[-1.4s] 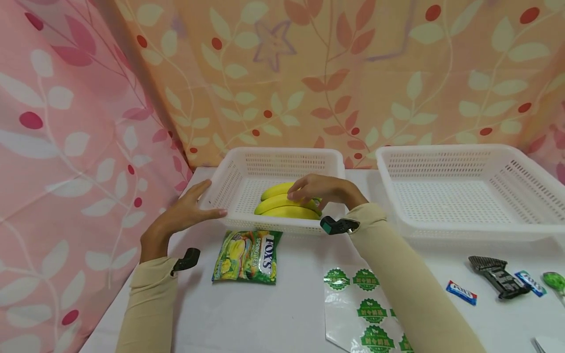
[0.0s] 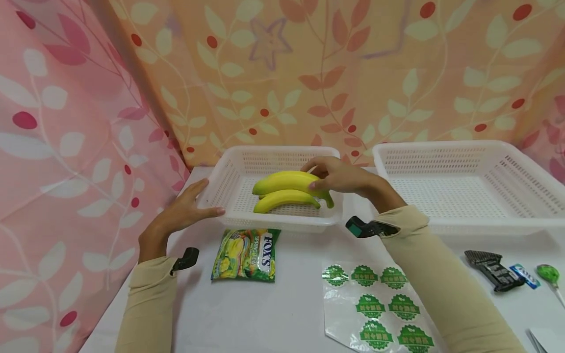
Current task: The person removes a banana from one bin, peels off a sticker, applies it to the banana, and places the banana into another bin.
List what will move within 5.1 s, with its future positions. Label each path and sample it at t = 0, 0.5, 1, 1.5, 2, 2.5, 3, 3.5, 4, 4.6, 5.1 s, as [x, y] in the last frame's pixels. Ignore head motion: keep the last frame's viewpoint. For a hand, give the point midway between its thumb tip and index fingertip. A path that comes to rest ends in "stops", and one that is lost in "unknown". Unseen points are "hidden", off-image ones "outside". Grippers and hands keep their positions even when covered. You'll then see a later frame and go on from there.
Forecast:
yellow banana: [294, 181] [332, 203] [348, 244] [354, 239] [359, 239] stops
round green sticker: [335, 276] [335, 276] [335, 276] [335, 276] [335, 276] [335, 276] [335, 276] [335, 276] [334, 272] [332, 268] [345, 256]
left hand: [218, 195] [217, 194] [217, 194] [217, 196] [268, 197] [330, 267] [336, 276] [335, 276] [336, 270] [333, 276] [337, 264]
right hand: [304, 183] [345, 206] [356, 246] [364, 240] [368, 238] [368, 238] [369, 237] [354, 248] [337, 281] [343, 275] [356, 257]

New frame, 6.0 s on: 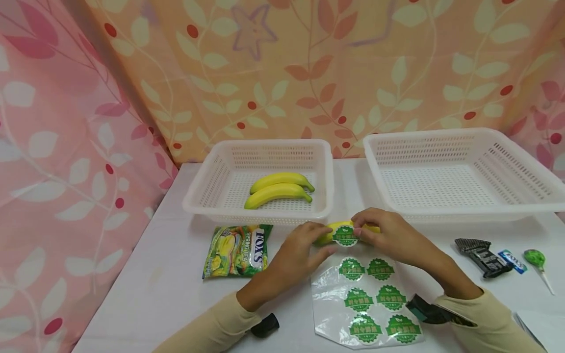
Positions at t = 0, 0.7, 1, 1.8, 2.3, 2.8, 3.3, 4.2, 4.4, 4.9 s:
yellow banana: [350, 231] [352, 236] [353, 237] [352, 235] [351, 236] [352, 237] [375, 246] [463, 208] [465, 205] [459, 201]
round green sticker: [345, 235] [349, 232] [348, 235] [347, 236] [347, 235] [348, 236] [374, 243] [460, 205] [463, 202] [457, 198]
left hand: [334, 242] [350, 233] [347, 235] [346, 238] [344, 239] [344, 239] [346, 231] [385, 219] [391, 206] [391, 194]
right hand: [352, 234] [357, 231] [358, 235] [348, 239] [349, 241] [356, 241] [385, 251] [473, 208] [476, 206] [468, 203]

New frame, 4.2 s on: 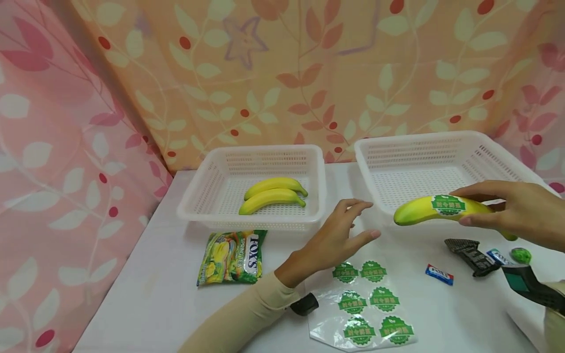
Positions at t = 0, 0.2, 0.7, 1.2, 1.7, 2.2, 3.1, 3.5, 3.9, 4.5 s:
yellow banana: [450, 208] [452, 205] [446, 201] [436, 179] [433, 185] [427, 202] [424, 204] stops
round green sticker: [448, 205] [451, 202] [444, 198] [434, 176] [427, 181] [419, 199] [417, 203] stops
left hand: [376, 220] [381, 207] [382, 196] [382, 197] [381, 198] [383, 198] [382, 198] [382, 198] [383, 199] [352, 207]
right hand: [460, 208] [463, 206] [455, 203] [447, 181] [439, 187] [433, 203] [422, 196] [403, 205] [397, 215] [397, 215]

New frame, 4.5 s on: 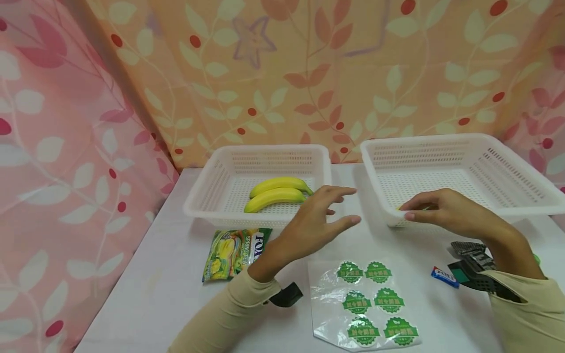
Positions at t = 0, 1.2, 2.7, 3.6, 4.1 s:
yellow banana: [276, 196] [276, 196] [276, 196] [275, 199] [275, 208]
left hand: [357, 206] [203, 197] stops
right hand: [402, 216] [402, 216] [290, 189] [278, 192] [278, 206]

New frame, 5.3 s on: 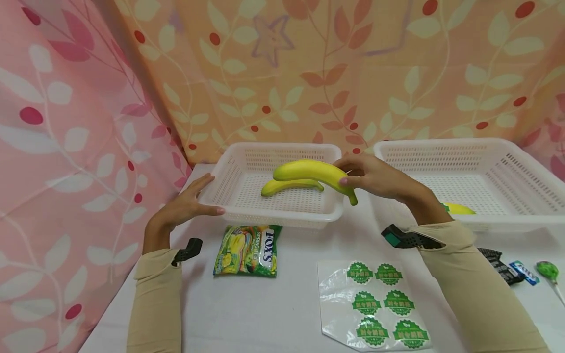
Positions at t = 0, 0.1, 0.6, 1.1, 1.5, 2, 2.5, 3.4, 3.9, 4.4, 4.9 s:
yellow banana: [315, 172] [322, 174] [347, 218] [355, 239] [357, 239] [358, 239] [359, 236] stops
round green sticker: [359, 273] [359, 273] [359, 273] [359, 273] [359, 273] [359, 273] [359, 273] [359, 273] [352, 263] [348, 263] [356, 250]
glossy sheet of green stickers: [370, 305] [370, 305] [370, 305] [370, 305] [370, 305] [370, 305] [370, 305] [362, 298] [361, 296] [360, 298] [360, 302]
left hand: [216, 192] [216, 192] [216, 192] [219, 192] [246, 185] [317, 240] [348, 275] [339, 270] [341, 261] [340, 267] [346, 268]
right hand: [334, 178] [342, 182] [364, 222] [366, 241] [369, 239] [369, 238] [371, 236] [359, 267] [352, 275] [356, 272] [364, 252]

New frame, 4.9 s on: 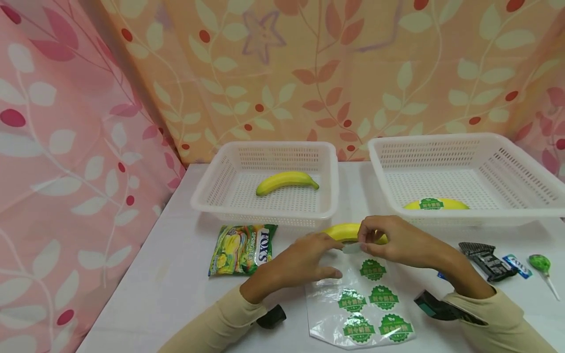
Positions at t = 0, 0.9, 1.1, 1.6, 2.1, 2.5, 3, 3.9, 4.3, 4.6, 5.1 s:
yellow banana: [353, 231] [353, 231] [353, 231] [355, 235] [357, 240] [355, 240] [355, 238] [354, 241] [358, 240] [387, 246] [465, 221]
round green sticker: [351, 248] [348, 252] [352, 239] [354, 232] [351, 236] [350, 237] [350, 238] [351, 241] [355, 239] [386, 243] [465, 219]
left hand: [343, 266] [345, 244] [344, 241] [353, 236] [352, 236] [351, 236] [349, 241] [346, 243] [351, 240] [352, 230] [369, 236]
right hand: [360, 250] [353, 249] [359, 240] [361, 232] [360, 236] [356, 239] [351, 243] [355, 245] [362, 249] [395, 248] [478, 224]

